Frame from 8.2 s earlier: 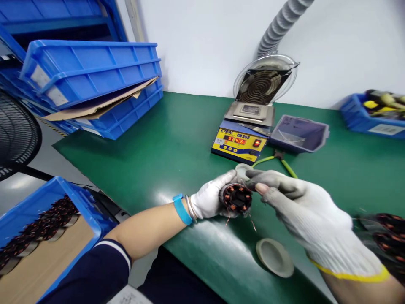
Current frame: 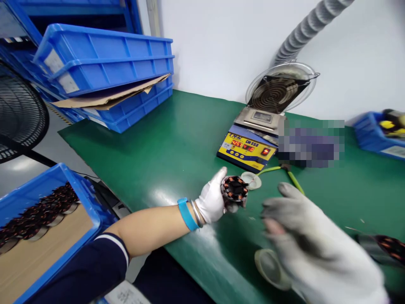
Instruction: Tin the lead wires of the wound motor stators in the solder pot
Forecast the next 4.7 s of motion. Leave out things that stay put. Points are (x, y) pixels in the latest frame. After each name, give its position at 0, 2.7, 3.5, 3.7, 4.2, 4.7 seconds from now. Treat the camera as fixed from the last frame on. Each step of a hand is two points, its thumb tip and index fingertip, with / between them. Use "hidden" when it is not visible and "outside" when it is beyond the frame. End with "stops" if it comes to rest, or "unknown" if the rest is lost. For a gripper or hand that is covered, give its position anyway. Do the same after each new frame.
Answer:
copper-wound motor stator: (234, 192) (265, 187) (272, 183) (276, 181) (270, 181) (288, 103)
left hand: (224, 168)/(241, 188) (243, 176)/(233, 183) (233, 168)/(225, 174) (231, 166)/(225, 172) (231, 167)/(227, 172) (234, 172)/(230, 172)
right hand: (263, 213)/(262, 211) (255, 192)/(256, 183) (260, 190)/(268, 179) (261, 187)/(272, 174) (264, 180)/(264, 172) (286, 109)/(293, 101)

